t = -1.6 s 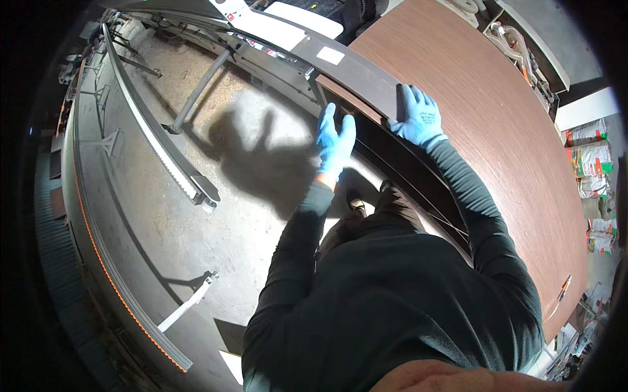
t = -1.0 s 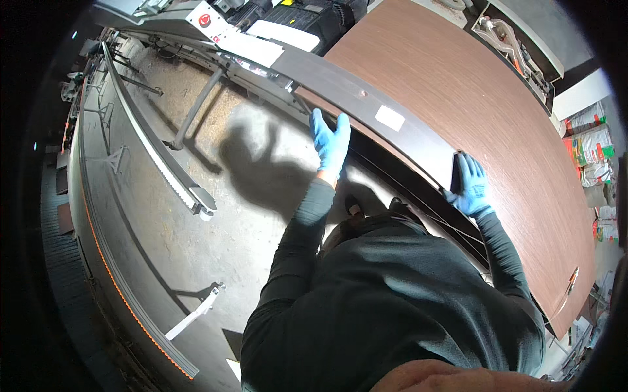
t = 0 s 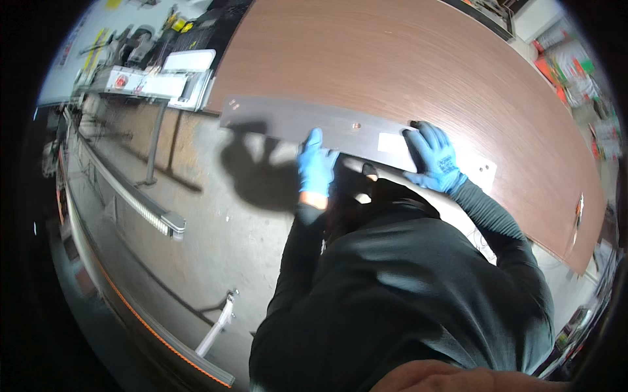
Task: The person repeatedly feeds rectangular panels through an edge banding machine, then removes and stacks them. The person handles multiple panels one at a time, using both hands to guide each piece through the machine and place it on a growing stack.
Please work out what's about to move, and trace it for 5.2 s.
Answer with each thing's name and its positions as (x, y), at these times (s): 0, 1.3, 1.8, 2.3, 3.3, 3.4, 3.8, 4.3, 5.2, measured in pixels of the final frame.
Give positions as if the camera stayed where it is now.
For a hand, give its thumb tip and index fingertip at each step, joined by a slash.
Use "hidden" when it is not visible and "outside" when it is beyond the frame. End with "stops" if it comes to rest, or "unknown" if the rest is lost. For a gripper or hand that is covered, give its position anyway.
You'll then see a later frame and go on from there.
narrow dark panel: (355, 132) (466, 155) (407, 352) (303, 359) (344, 380) (345, 378) (326, 389) stops
air blow gun with hose: (580, 209) (565, 158) (320, 352) (409, 229) (366, 312) (365, 310) (334, 313) (325, 207) (218, 113)
left hand: (317, 130)/(318, 127) (344, 139)/(347, 128) (347, 220)/(340, 219) (291, 317)/(288, 315) (354, 362)/(360, 359) (355, 362)/(360, 359) (322, 347)/(324, 347) (252, 218)/(255, 208) (216, 100)/(221, 108)
right hand: (405, 173)/(412, 132) (563, 164)/(559, 162) (268, 253)/(290, 229) (410, 218)/(415, 206) (381, 290)/(385, 285) (379, 288)/(384, 284) (347, 303)/(342, 288) (336, 197)/(350, 187) (249, 103)/(272, 108)

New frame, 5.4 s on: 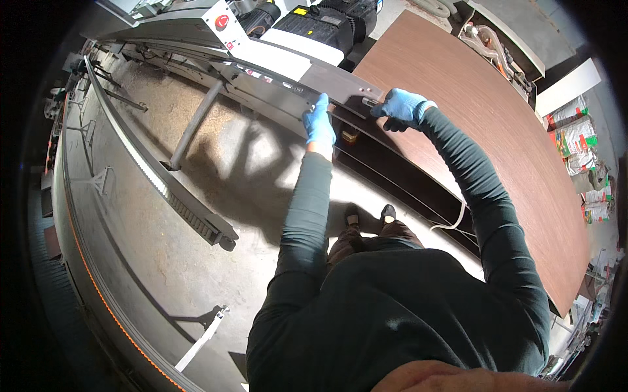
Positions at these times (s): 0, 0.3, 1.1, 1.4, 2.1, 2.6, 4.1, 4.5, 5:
air blow gun with hose: (375, 104) (376, 105) (392, 115) (356, 92) (438, 161) (398, 160) (365, 325) (364, 353) (365, 337)
narrow dark panel: (314, 78) (330, 88) (348, 91) (347, 90) (395, 145) (408, 207) (339, 391) outside outside
left hand: (324, 95)/(316, 106) (355, 116)/(339, 114) (433, 163)/(407, 160) (360, 113)/(324, 124) (411, 169)/(408, 164) (422, 218)/(411, 207) (349, 389)/(348, 386) (344, 381)/outside (352, 382)/outside
right hand: (373, 112)/(384, 118) (375, 112)/(383, 116) (392, 119)/(399, 124) (358, 97)/(366, 96) (436, 172)/(444, 169) (404, 159)/(408, 172) (372, 327)/(375, 321) (366, 358)/(362, 348) (367, 340)/(367, 332)

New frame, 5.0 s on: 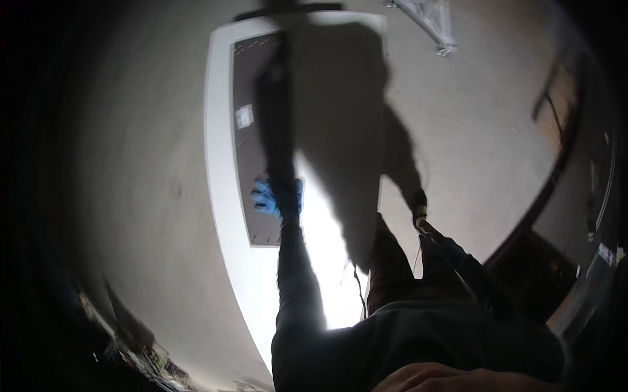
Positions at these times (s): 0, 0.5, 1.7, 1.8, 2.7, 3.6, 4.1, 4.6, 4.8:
air blow gun with hose: (427, 233) (429, 207) (554, 318) (551, 323) (587, 293) (409, 175) (359, 164) (344, 157) (332, 158)
narrow dark panel: (279, 140) (247, 135) stops
wide dark panel: hidden hidden (600, 292) (598, 296) (571, 312) (346, 179) (302, 147) (291, 135) (283, 135)
left hand: (300, 180)/(265, 176) (325, 138)/(310, 121) (587, 264)/(586, 265) (582, 267)/(582, 268) (524, 291)/(530, 283) (329, 189)/(334, 187) (296, 162)/(299, 161) (275, 184)/(254, 184) (279, 192)/(251, 192)
right hand: (431, 240)/(426, 234) (420, 207)/(420, 205) (557, 321)/(551, 315) (553, 323)/(546, 322) (586, 291)/(577, 297) (402, 181)/(398, 177) (348, 163)/(347, 157) (337, 164)/(344, 160) (331, 167)/(337, 164)

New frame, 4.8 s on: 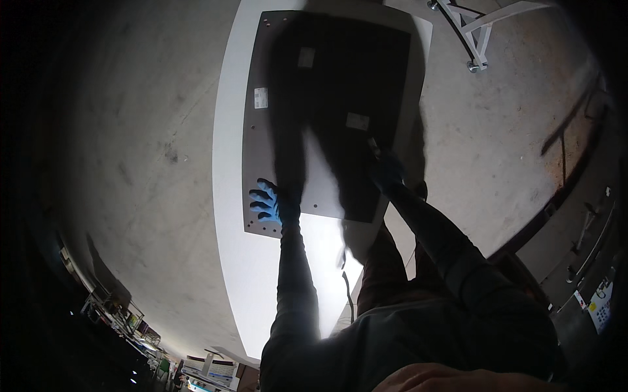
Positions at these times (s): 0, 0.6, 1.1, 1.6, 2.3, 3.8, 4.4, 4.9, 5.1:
air blow gun with hose: (375, 149) (395, 156) (523, 242) (528, 301) (531, 318) (559, 299) (560, 293) (555, 297) (564, 287)
wide dark panel: (355, 120) (338, 87) stops
left hand: (293, 184)/(256, 184) (303, 162)/(281, 162) (472, 167)/(478, 156) (548, 230)/(547, 221) (573, 257)/(572, 250) (547, 293)/(550, 272) (570, 277)/(567, 266) (564, 279)/(562, 277) (562, 274)/(563, 271)
right hand: (375, 161)/(379, 156) (390, 159)/(389, 160) (512, 240)/(517, 230) (532, 299)/(528, 294) (534, 321)/(530, 311) (559, 299)/(552, 301) (558, 294)/(556, 293) (554, 301)/(551, 297) (562, 290)/(557, 290)

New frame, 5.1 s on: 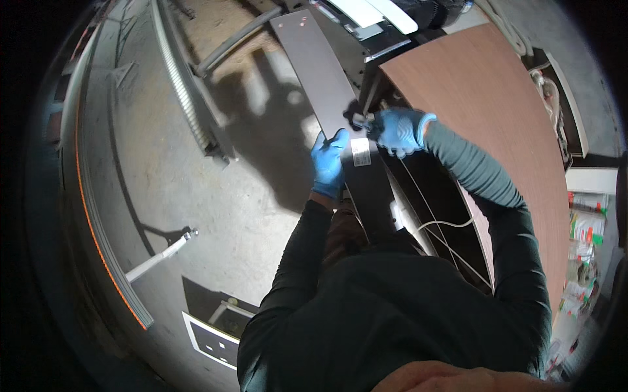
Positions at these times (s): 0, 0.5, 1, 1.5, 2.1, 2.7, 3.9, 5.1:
air blow gun with hose: (366, 122) (361, 233) (328, 318) (306, 320) (332, 325) (339, 326) (331, 322) (442, 126)
narrow dark panel: (339, 113) (292, 289) (298, 384) outside outside (318, 389) (308, 391) (308, 391)
left hand: (344, 135)/(343, 128) (313, 256)/(305, 248) (312, 349)/(309, 346) (308, 374)/(309, 373) (348, 377)/(347, 375) (343, 382)/(345, 379) (294, 347)/(293, 356) (336, 48)/(349, 47)
right hand: (368, 137)/(375, 143) (364, 240)/(362, 235) (330, 322)/(338, 319) (308, 323)/(313, 320) (339, 330)/(342, 325) (345, 332)/(348, 326) (328, 323)/(336, 322) (442, 139)/(446, 152)

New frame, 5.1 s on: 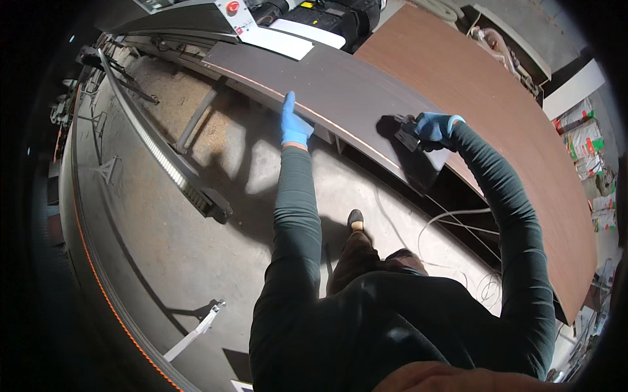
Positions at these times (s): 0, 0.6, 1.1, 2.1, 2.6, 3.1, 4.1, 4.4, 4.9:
air blow gun with hose: (409, 122) (475, 156) (445, 150) (399, 323) (365, 370) (390, 364) (399, 354) (402, 347) (401, 356)
large grooved dark panel: (329, 93) (356, 113) (371, 152) (357, 357) outside (410, 384) (408, 381) (401, 386) (401, 386)
left hand: (291, 94)/(302, 88) (344, 138)/(349, 128) (363, 187)/(368, 179) (378, 361)/(378, 359) (395, 388)/(392, 390) (426, 373)/(424, 373) (404, 369)/(402, 368) outside outside
right hand: (414, 134)/(422, 144) (481, 169)/(486, 170) (453, 162)/(454, 159) (402, 332)/(404, 319) (375, 373)/(373, 364) (397, 366)/(398, 360) (403, 355)/(406, 352) (409, 349)/(408, 343) (406, 360)/(406, 353)

